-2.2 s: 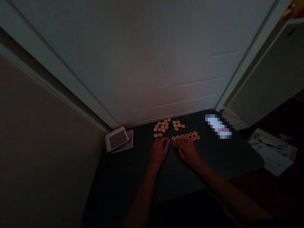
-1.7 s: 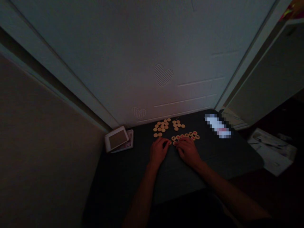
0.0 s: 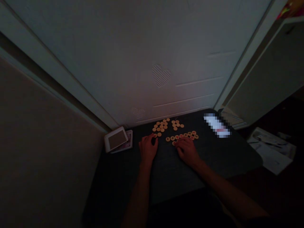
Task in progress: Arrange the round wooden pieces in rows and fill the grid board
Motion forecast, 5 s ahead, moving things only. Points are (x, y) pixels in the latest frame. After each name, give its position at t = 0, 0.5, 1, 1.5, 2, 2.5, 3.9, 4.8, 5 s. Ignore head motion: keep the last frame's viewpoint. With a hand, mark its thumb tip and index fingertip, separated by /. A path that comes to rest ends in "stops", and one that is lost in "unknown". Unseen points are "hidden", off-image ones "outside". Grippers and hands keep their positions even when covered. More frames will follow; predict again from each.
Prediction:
round wooden chess piece: (155, 136) (157, 137) (171, 144) (173, 145) (172, 145) (173, 143) (171, 147) (169, 144) (169, 144)
left hand: (157, 139)/(156, 136) (159, 139)/(159, 136) (173, 146)/(171, 141) (174, 148)/(172, 145) (173, 145)/(171, 144) (173, 146)/(172, 141) (174, 148)/(171, 145) (169, 145)/(169, 144) (170, 148)/(170, 145)

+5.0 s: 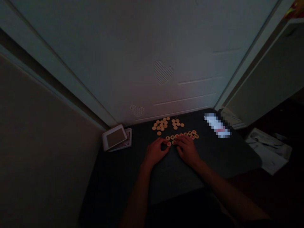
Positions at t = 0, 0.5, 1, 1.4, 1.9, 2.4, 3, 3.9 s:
round wooden chess piece: (159, 133) (159, 133) (159, 135) (160, 133) (165, 137) (171, 142) (173, 142) (168, 139)
left hand: (170, 148)/(170, 145) (165, 143)/(166, 140) (160, 140)/(160, 136) (161, 137)/(160, 133) (166, 140)/(164, 134) (172, 145)/(171, 142) (173, 145)/(171, 143) (170, 142)/(168, 140)
right hand: (178, 147)/(173, 144) (179, 146)/(174, 143) (177, 150)/(169, 144) (179, 148)/(172, 142) (178, 149)/(170, 144) (176, 148)/(172, 141) (176, 147)/(173, 145) (178, 144)/(176, 139)

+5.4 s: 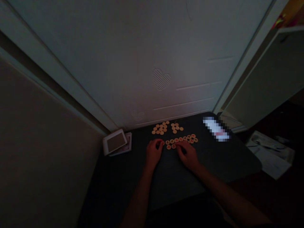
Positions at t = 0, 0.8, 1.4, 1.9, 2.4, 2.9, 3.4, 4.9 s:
round wooden chess piece: (153, 132) (154, 133) (174, 147) (170, 147) (170, 147) (165, 144) (167, 146) (163, 148)
left hand: (162, 142)/(162, 141) (155, 134)/(154, 132) (173, 148)/(173, 147) (171, 147)/(171, 145) (171, 148)/(172, 148) (166, 143)/(164, 142) (167, 147)/(165, 145) (164, 150)/(163, 148)
right hand: (179, 147)/(175, 145) (180, 146)/(177, 144) (175, 150)/(173, 147) (174, 151)/(171, 145) (172, 152)/(170, 148) (173, 151)/(170, 145) (171, 153)/(170, 147) (170, 154)/(167, 148)

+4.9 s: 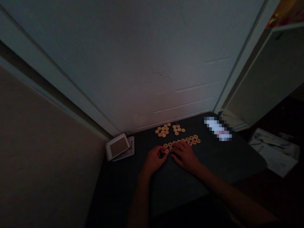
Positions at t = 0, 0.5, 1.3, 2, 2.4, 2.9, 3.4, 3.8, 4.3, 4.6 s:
round wooden chess piece: (183, 130) (183, 130) (175, 143) (173, 149) (171, 150) (172, 150) (155, 142) (160, 146) stops
left hand: (167, 153)/(166, 151) (166, 152)/(166, 151) (166, 149)/(166, 147) (174, 153)/(173, 152) (173, 151)/(174, 154) (172, 152)/(172, 155) (155, 143)/(156, 142) (160, 146)/(159, 145) stops
right hand: (174, 157)/(170, 151) (180, 144)/(177, 140) (176, 145)/(173, 141) (177, 156)/(172, 147) (175, 157)/(172, 149) (176, 157)/(172, 150) (178, 154)/(173, 150) (178, 153)/(173, 151) (170, 162)/(166, 151) (171, 161)/(167, 151)

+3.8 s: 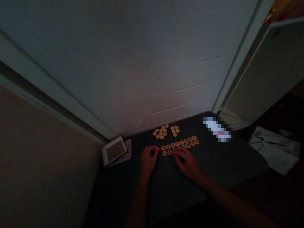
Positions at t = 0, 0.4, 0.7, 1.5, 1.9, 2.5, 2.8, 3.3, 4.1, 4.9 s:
round wooden chess piece: (176, 127) (176, 127) (176, 127) (176, 127) (184, 127) (169, 149) (170, 154) (170, 155) (157, 156) (160, 156)
left hand: (158, 149)/(157, 148) (157, 149)/(158, 148) (158, 150)/(158, 147) (157, 149)/(156, 146) (157, 149)/(157, 146) (165, 152)/(166, 151) (167, 153)/(168, 153) (171, 157)/(170, 154) (158, 156)/(157, 155) (160, 156)/(159, 154)
right hand: (176, 156)/(171, 154) (169, 165)/(164, 155) (169, 164)/(164, 155) (181, 128)/(175, 129) (185, 128)/(183, 128) (172, 151)/(170, 146) (171, 158)/(173, 156) (173, 157)/(170, 153) (174, 156)/(171, 153) (170, 165)/(164, 156)

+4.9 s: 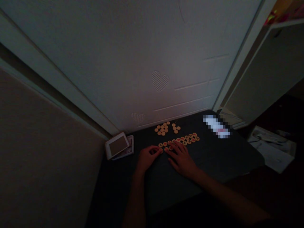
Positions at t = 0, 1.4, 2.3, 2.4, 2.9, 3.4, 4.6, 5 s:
round wooden chess piece: (179, 128) (179, 128) (173, 143) (169, 148) (175, 151) (172, 150) (154, 141) (155, 146)
left hand: (162, 151)/(160, 149) (158, 146)/(158, 148) (164, 147)/(164, 150) (167, 149)/(167, 151) (171, 152)/(170, 152) (171, 152)/(169, 151) (154, 142)/(153, 140) (155, 145)/(155, 144)
right hand: (171, 160)/(165, 151) (175, 147)/(172, 141) (176, 147)/(170, 144) (175, 152)/(170, 149) stops

